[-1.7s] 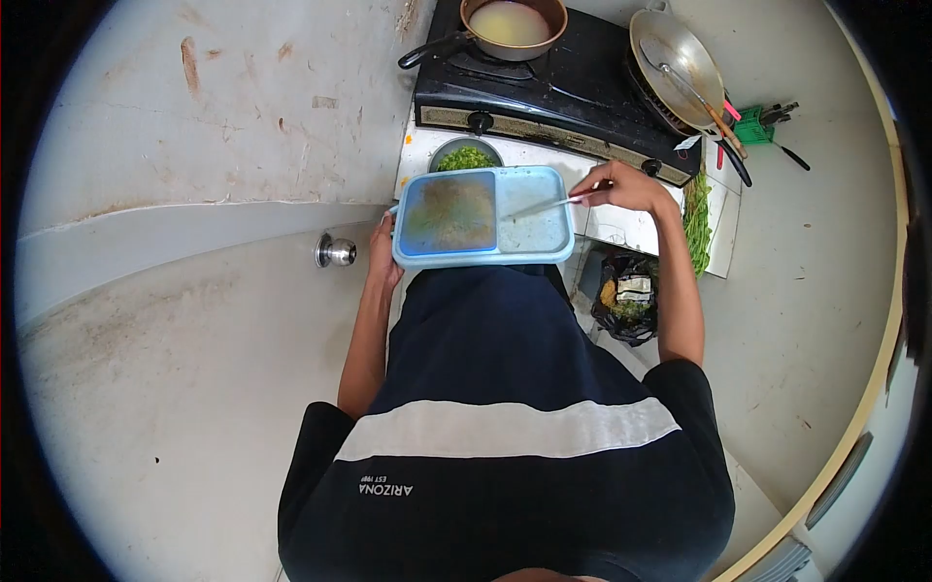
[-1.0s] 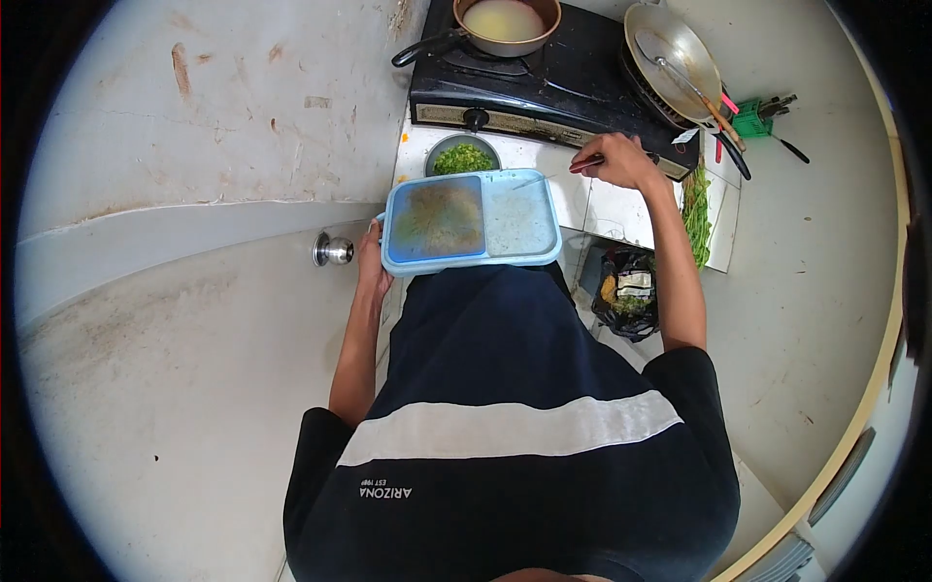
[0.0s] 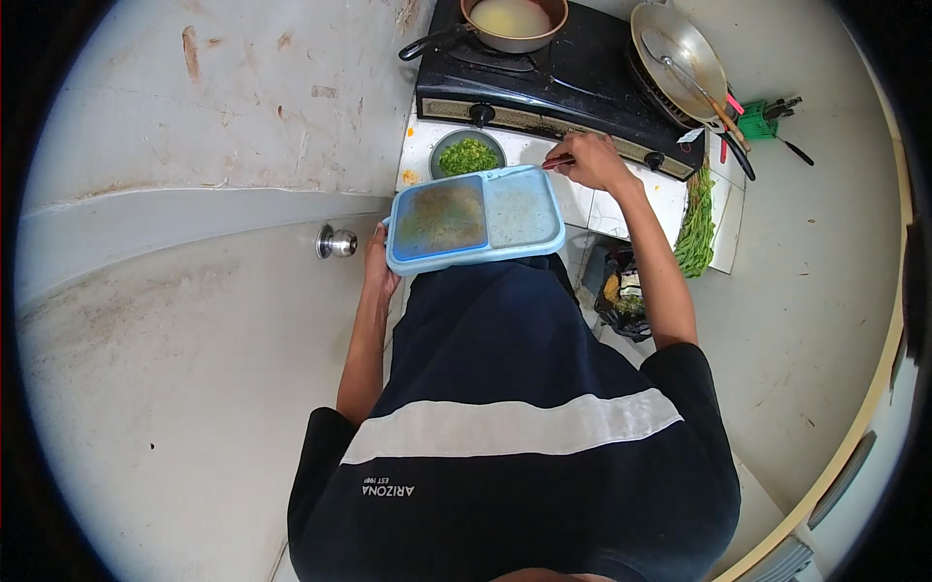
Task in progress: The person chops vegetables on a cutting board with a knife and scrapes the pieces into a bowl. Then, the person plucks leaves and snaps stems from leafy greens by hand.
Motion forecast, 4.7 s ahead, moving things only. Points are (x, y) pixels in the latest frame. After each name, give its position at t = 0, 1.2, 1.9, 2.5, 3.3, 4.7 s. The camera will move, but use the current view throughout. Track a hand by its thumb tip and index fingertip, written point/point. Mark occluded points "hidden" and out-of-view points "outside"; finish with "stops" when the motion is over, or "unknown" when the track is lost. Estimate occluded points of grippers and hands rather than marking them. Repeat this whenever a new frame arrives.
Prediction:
blue plastic cutting board: (475, 218) (477, 219) (475, 217) (476, 203) (591, 216) (604, 194)
red-handled kitchen knife: (534, 167) (526, 171) (498, 149) (544, 141) (676, 245) (686, 191)
left hand: (380, 220)/(400, 214) (377, 213)/(396, 210) (376, 217)/(394, 211) (376, 213)/(393, 207) (529, 158)/(535, 172) (557, 176)/(538, 164)
right hand: (564, 165)/(553, 159) (537, 168)/(546, 169) (515, 152)/(515, 141) (552, 161)/(570, 167) (651, 256)/(654, 262) (668, 205)/(671, 201)

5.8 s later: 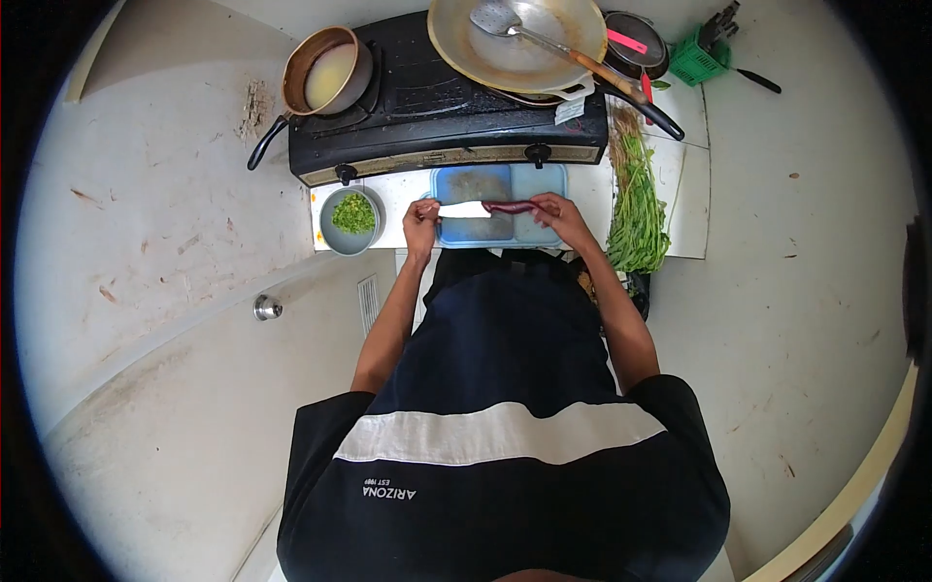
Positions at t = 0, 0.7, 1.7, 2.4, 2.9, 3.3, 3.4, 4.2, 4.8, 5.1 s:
red-handled kitchen knife: (488, 208) (465, 174) stops
grey bowl of chopped greens: (351, 220) (351, 220) (368, 217) (381, 208) stops
left hand: (439, 200)/(437, 197) (397, 185)/(401, 178) (338, 228)/(336, 212) (349, 217)/(349, 201) (346, 214)/(347, 202) (348, 222)/(351, 210) (360, 220)/(364, 210) (494, 237)/(501, 231) (570, 252)/(577, 250) (569, 232)/(575, 231)
right hand: (531, 214)/(528, 203) (515, 182)/(522, 167) (394, 216)/(398, 203) (374, 233)/(375, 222) (366, 221)/(369, 209) (374, 242)/(375, 231) (386, 245)/(386, 235) (516, 276)/(515, 267) (582, 308)/(579, 303) (576, 303)/(573, 298)

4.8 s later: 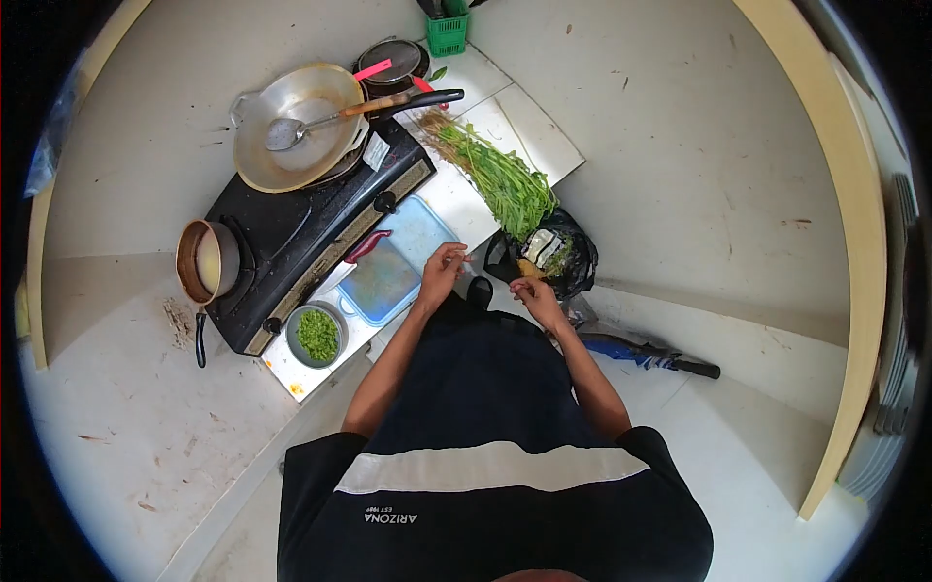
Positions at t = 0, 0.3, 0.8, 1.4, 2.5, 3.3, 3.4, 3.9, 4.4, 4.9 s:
leafy green stalk: hidden hidden hidden hidden (494, 139) (491, 131) (498, 129) (545, 119) (520, 154) (491, 148)
leafy green stalk: hidden hidden hidden hidden (496, 143) (493, 134) (501, 131) (547, 122) (522, 157) (493, 151)
left hand: (461, 250)/(466, 244) (448, 237)/(454, 232) (465, 181)/(470, 178) (486, 172)/(489, 161) (486, 175)/(487, 158) (479, 173)/(467, 151) (479, 173)/(466, 151) (487, 161)/(481, 145) (527, 155)/(531, 152) (503, 156)/(515, 151)
right hand: (515, 283)/(512, 282) (509, 283)/(505, 282) (529, 221)/(525, 221) (532, 156)/(535, 152) (513, 153)/(514, 150) (515, 145)/(517, 140) (524, 140)/(527, 135) (553, 136)/(555, 133) (528, 192)/(532, 179) (552, 221)/(551, 213)

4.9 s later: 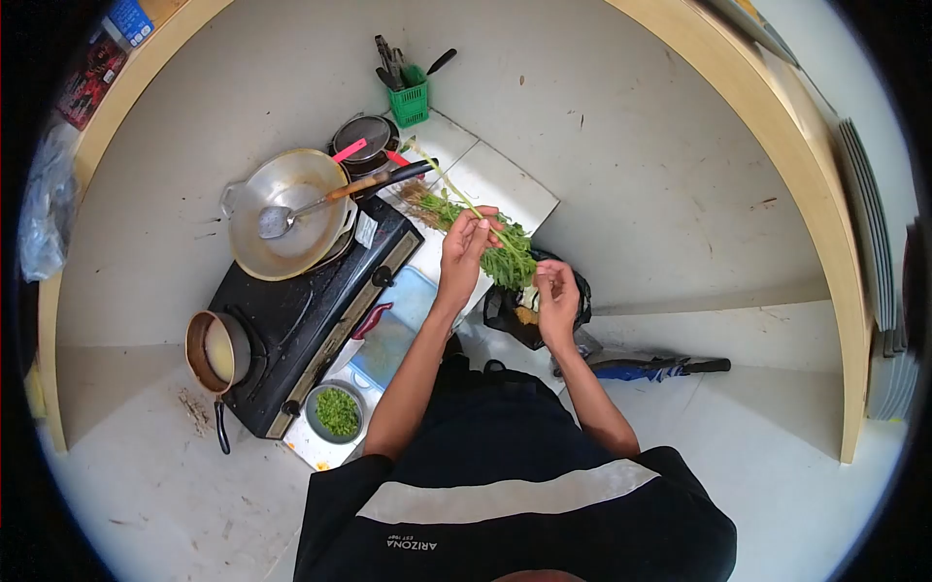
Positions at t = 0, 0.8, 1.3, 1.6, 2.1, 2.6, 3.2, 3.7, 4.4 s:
leafy green stalk: (473, 211) (547, 340) (504, 339) (410, 354) (332, 365) (316, 381) (327, 396) (321, 389) (317, 393)
leafy green stalk: (476, 214) (507, 343) (498, 315) (421, 323) (360, 334) (341, 359) (351, 384) (347, 390) (347, 390)
left hand: (486, 217)/(496, 211) (489, 391)/(490, 366) (441, 368)/(448, 351) (409, 356)/(412, 338) (312, 361)/(314, 343) (288, 392)/(279, 379) (309, 432)/(305, 425) (305, 441)/(304, 438) (300, 405)/(304, 389)
right hand: (541, 267)/(538, 259) (555, 328)/(543, 329) (502, 344)/(493, 342) (417, 367)/(408, 358) (373, 382)/(366, 377) (383, 365)/(380, 361) (359, 362)/(355, 358) (349, 362)/(348, 356) (373, 366)/(372, 359)

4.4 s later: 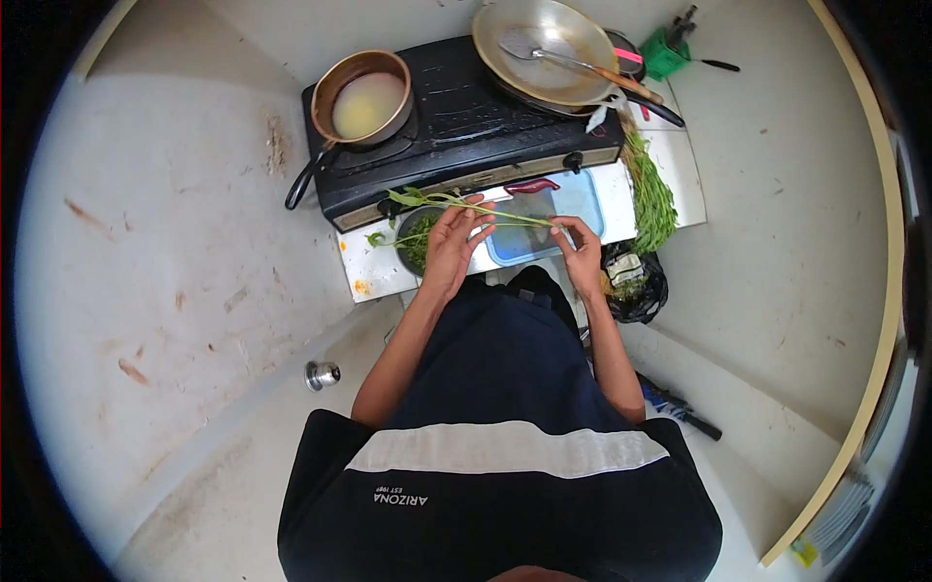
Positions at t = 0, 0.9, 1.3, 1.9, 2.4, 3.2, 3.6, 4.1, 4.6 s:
leafy green stalk: (481, 210) (620, 228) (632, 219) (649, 215) (654, 224) (643, 221) (636, 220) (635, 217) (598, 212)
left hand: (468, 207)/(480, 196) (614, 227)/(617, 217) (627, 223)/(626, 219) (649, 212)/(646, 211) (656, 221)/(654, 220) (643, 222)/(642, 219) (635, 222)/(633, 220) (634, 221)/(633, 220) (601, 217)/(600, 218)
right hand: (553, 226)/(552, 219) (630, 237)/(627, 227) (637, 222)/(636, 214) (647, 220)/(646, 214) (656, 228)/(650, 226) (642, 228)/(638, 225) (636, 227)/(634, 227) (637, 226)/(633, 225) (602, 221)/(599, 226)

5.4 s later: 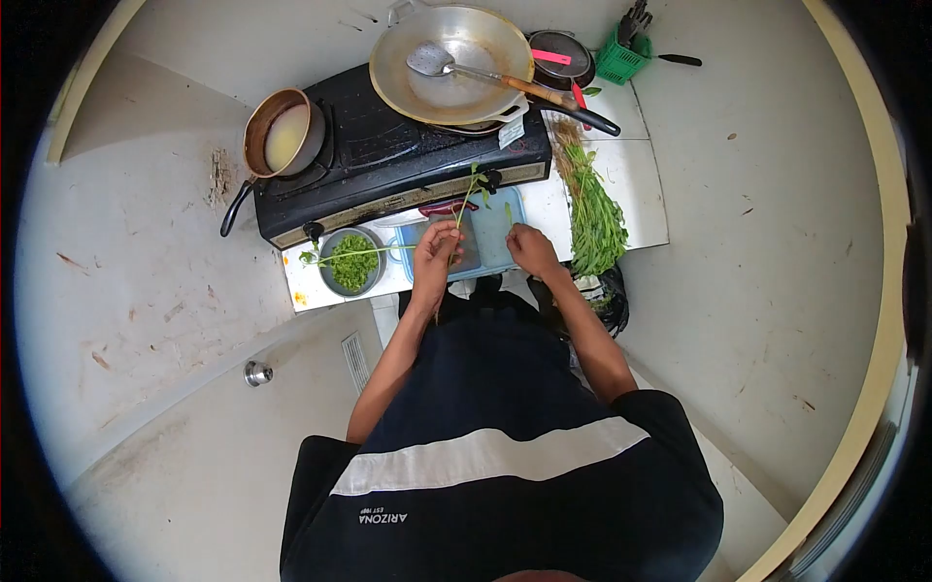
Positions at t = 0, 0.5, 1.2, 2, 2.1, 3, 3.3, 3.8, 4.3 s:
leafy green stalk: (457, 226) (465, 211) (507, 218) (492, 222) (488, 217) (459, 211) (461, 214) (483, 206) (522, 227)
left hand: (456, 228)/(458, 223) (464, 223)/(462, 217) (500, 235)/(500, 227) (487, 225)/(497, 216) (484, 222)/(492, 213) (455, 203)/(465, 201) (457, 206)/(466, 204) (476, 208)/(489, 208) (512, 229)/(521, 223)
right hand: (509, 236)/(514, 235) (499, 229)/(504, 226) (509, 227)/(508, 222) (499, 227)/(500, 217) (496, 226)/(497, 216) (517, 216)/(517, 215) (510, 210)/(514, 208) (511, 194)/(512, 182) (535, 219)/(539, 211)

